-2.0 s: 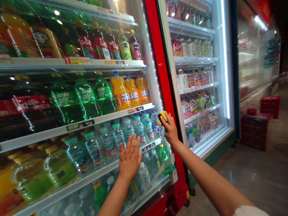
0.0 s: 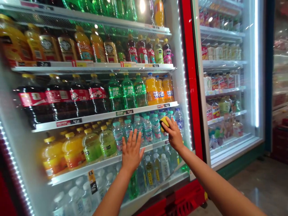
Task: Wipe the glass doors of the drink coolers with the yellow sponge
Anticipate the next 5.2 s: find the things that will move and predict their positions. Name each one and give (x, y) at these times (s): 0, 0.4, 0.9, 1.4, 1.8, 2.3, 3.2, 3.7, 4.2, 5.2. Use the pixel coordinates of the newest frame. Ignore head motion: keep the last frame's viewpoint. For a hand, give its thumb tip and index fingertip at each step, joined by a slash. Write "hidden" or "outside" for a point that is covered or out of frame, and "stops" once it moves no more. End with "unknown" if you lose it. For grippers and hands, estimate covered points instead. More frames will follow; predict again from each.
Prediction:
yellow and black sponge: (165, 124) (147, 131) (132, 126) (127, 120) (131, 130) (108, 139) (75, 132) (67, 130) (55, 135) (8, 149)
left hand: (145, 147)/(141, 133) (136, 148)/(131, 134) (123, 153)/(115, 139) (110, 157)/(97, 142) (97, 164)/(85, 149) (83, 170)/(66, 156) (63, 169)/(37, 154) (43, 168)/(23, 151) (32, 174)/(16, 156) (10, 180)/outside
right hand: (168, 129)/(160, 123) (153, 137)/(144, 132) (137, 134)/(129, 125) (132, 130)/(124, 119) (136, 136)/(126, 130) (114, 145)/(99, 142) (81, 142)/(66, 133) (70, 142)/(54, 132) (60, 147)/(42, 138) (13, 161)/outside

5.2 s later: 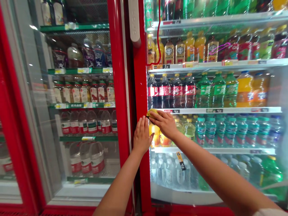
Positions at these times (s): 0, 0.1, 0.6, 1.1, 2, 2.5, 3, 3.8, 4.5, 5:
yellow and black sponge: (152, 115) (152, 121) (150, 107) (156, 107) (176, 101) (174, 99) (190, 103) (188, 103) (229, 98) (246, 97)
left hand: (152, 133)/(147, 119) (151, 136)/(147, 122) (153, 131)/(148, 116) (154, 127)/(152, 114) (165, 121)/(165, 108) (165, 120)/(165, 107) (166, 121)/(165, 108) (178, 120)/(180, 107) (196, 122)/(200, 109) (214, 121)/(221, 108)
right hand: (154, 123)/(148, 120) (154, 129)/(149, 126) (154, 114)/(148, 111) (161, 114)/(154, 110) (177, 109)/(172, 101) (175, 108)/(170, 101) (187, 113)/(181, 105) (191, 112)/(184, 105) (231, 109)/(226, 96) (249, 110)/(243, 96)

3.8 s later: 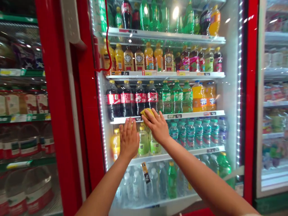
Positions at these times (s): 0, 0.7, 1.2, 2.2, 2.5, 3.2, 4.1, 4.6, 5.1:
yellow and black sponge: (147, 115) (183, 108) (196, 107) (218, 104) (213, 106) (237, 98) (239, 88) (238, 85) (226, 86)
left hand: (137, 133)/(135, 120) (156, 133)/(157, 120) (173, 130)/(176, 118) (198, 121)/(202, 106) (205, 122)/(205, 106) (206, 117)/(209, 104) (209, 117)/(212, 103) (200, 110)/(203, 97) (192, 109)/(194, 94)
right hand: (151, 123)/(142, 116) (186, 118)/(180, 107) (200, 118)/(194, 106) (221, 115)/(217, 103) (218, 114)/(212, 104) (239, 108)/(233, 97) (241, 95)/(236, 85) (237, 94)/(233, 83) (226, 93)/(222, 85)

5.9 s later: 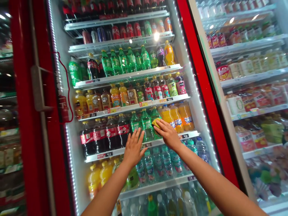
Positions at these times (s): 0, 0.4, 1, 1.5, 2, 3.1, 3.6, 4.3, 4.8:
yellow and black sponge: (157, 124) (152, 121) (140, 136) (130, 141) (116, 144) (94, 157) (80, 162) (71, 161) (69, 149)
left hand: (145, 146)/(144, 131) (141, 148)/(139, 134) (131, 153)/(126, 139) (123, 157)/(118, 143) (112, 159)/(106, 145) (85, 174)/(80, 159) (75, 182)/(68, 167) (74, 187)/(65, 172) (74, 175)/(64, 162)
right hand: (162, 129)/(154, 126) (156, 130)/(149, 125) (146, 141)/(137, 137) (135, 147)/(126, 144) (123, 150)/(113, 147) (97, 162)/(88, 159) (79, 169)/(73, 166) (70, 167)/(67, 164) (71, 155)/(66, 152)

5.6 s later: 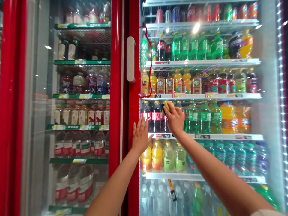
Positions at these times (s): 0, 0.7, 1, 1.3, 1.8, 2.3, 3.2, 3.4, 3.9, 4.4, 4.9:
yellow and black sponge: (168, 106) (169, 112) (192, 105) (183, 103) (194, 99) (210, 96) (252, 97) (272, 86) (280, 88) (278, 90) (267, 81)
left hand: (151, 134)/(148, 120) (159, 133)/(157, 119) (163, 131)/(160, 118) (170, 129)/(170, 115) (188, 126)/(188, 113) (208, 124)/(208, 111) (237, 120)/(243, 105) (238, 119)/(246, 105) (236, 117)/(240, 106) (249, 118)/(250, 104) (239, 112)/(243, 96)
right hand: (166, 115)/(161, 108) (172, 118)/(165, 111) (192, 112)/(187, 101) (188, 112)/(180, 104) (199, 106)/(191, 98) (216, 103)/(208, 97) (254, 104)/(248, 93) (271, 100)/(266, 86) (280, 102)/(272, 88) (282, 102)/(275, 88) (274, 91)/(265, 81)

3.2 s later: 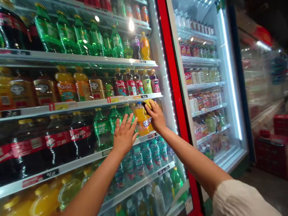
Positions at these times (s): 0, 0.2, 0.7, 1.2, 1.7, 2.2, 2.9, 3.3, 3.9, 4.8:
yellow and black sponge: (149, 106) (161, 94) (167, 95) (167, 96) (159, 89) (141, 97) (133, 101) (113, 111) (95, 118) outside
left hand: (138, 133)/(138, 117) (139, 131)/(141, 116) (137, 130)/(139, 118) (148, 128)/(147, 114) (141, 123)/(140, 107) (128, 126)/(126, 108) (108, 135)/(105, 115) (93, 140)/(89, 121) (60, 151)/(56, 128) outside
right hand: (153, 112)/(145, 103) (164, 105)/(158, 94) (170, 106)/(163, 95) (171, 106)/(165, 95) (165, 98)/(158, 89) (149, 106)/(141, 99) (141, 110)/(129, 104) (126, 117)/(110, 113) (110, 127)/(92, 122) (22, 134)/outside

